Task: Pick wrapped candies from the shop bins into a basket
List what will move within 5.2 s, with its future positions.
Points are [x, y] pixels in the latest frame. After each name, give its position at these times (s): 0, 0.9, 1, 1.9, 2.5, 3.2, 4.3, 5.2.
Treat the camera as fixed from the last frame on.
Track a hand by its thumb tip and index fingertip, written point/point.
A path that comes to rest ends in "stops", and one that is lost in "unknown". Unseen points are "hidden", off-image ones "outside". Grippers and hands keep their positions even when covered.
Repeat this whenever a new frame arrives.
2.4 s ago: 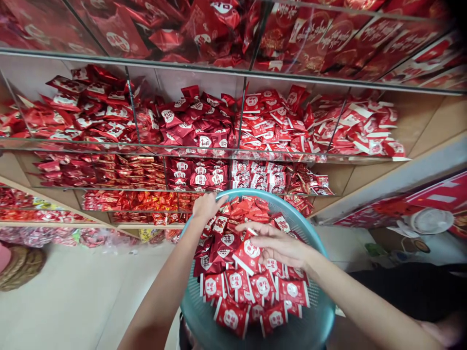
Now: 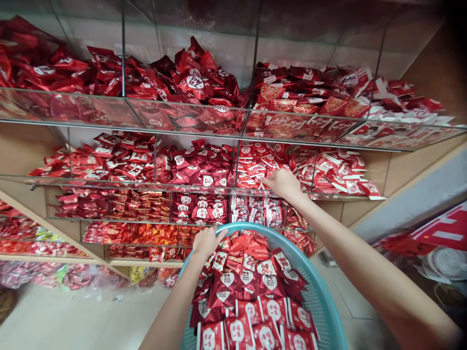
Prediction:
teal plastic basket: [261, 301] [261, 302] [260, 304] [260, 311] [257, 297] [255, 290] [256, 290] [255, 303]
red candy packet with white edges: hidden [273, 166] [264, 179] outside [236, 325] hidden hidden hidden
right hand: [260, 178]/[271, 185] [282, 167]/[286, 174] [277, 182]/[280, 188] [254, 346]/[256, 331] [284, 213]/[285, 218] [277, 180]/[275, 180] [253, 174]/[259, 169] [285, 208]/[278, 206]

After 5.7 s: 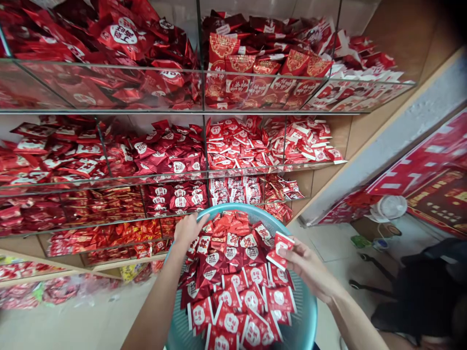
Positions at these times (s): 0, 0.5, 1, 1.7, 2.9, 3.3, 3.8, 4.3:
teal plastic basket: [239, 284] [239, 284] [238, 281] [240, 270] [238, 262] [236, 264] [238, 267] [239, 269]
red candy packet with white edges: [281, 250] [274, 268] [275, 302] hidden hidden hidden hidden hidden
red candy packet with white edges: hidden hidden hidden hidden [270, 153] [265, 183] [269, 210] [264, 226]
right hand: [282, 249]/[278, 240] [274, 269]/[271, 252] [278, 305]/[273, 298] [281, 213]/[279, 219] [281, 154]/[282, 157] [280, 197]/[278, 197] [281, 206]/[279, 210] [273, 221]/[269, 207]

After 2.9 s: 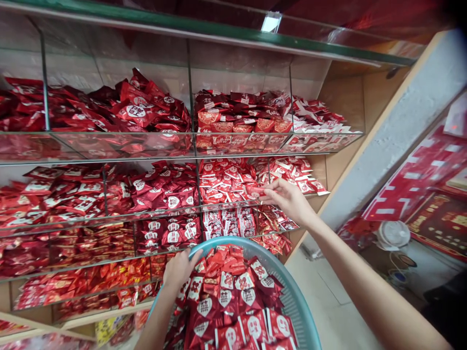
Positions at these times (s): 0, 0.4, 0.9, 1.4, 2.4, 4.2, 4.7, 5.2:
teal plastic basket: [235, 311] [234, 313] [236, 317] [236, 321] [235, 316] [237, 328] [236, 329] [236, 332]
red candy packet with white edges: [258, 191] [255, 219] [261, 247] [257, 265] hidden hidden hidden hidden
red candy packet with white edges: hidden hidden hidden hidden hidden hidden [249, 290] [247, 302]
right hand: [267, 192]/[269, 194] [270, 234]/[268, 233] [272, 243]/[271, 247] [266, 259]/[262, 243] [253, 255]/[253, 259] unknown

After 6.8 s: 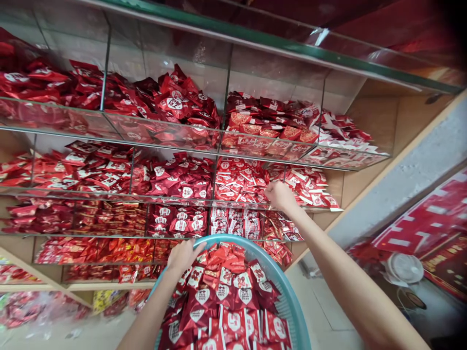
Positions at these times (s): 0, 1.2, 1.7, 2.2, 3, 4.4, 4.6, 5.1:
teal plastic basket: [228, 309] [229, 316] [228, 321] [228, 321] [228, 301] [228, 322] stops
red candy packet with white edges: hidden [239, 261] [246, 286] [266, 340] hidden hidden hidden hidden
red candy packet with white edges: hidden hidden hidden hidden hidden [238, 282] [223, 307] [208, 332]
right hand: [269, 192]/[268, 195] [251, 279]/[254, 276] [259, 280]/[260, 261] [260, 323]/[241, 321] [262, 193]/[258, 188] [242, 285]/[246, 284] [229, 305]/[224, 309] [211, 322]/[207, 320]

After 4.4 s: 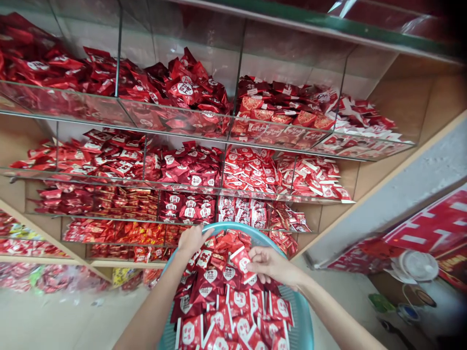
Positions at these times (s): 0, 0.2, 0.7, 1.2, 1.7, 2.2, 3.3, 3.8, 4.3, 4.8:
teal plastic basket: [233, 299] [233, 301] [234, 301] [234, 291] [234, 290] [235, 294] [233, 303] [235, 296] stops
red candy packet with white edges: [244, 263] [229, 284] [215, 305] [212, 300] stops
red candy packet with white edges: hidden hidden hidden hidden hidden [274, 179] [251, 317] stops
right hand: [248, 267]/[251, 266] [235, 283]/[230, 287] [218, 296]/[214, 295] [251, 202]/[249, 204] [254, 176]/[263, 185] [272, 180]/[278, 187] [258, 305]/[255, 307] [271, 201]/[268, 202] [258, 180]/[259, 185] [250, 179]/[256, 183]

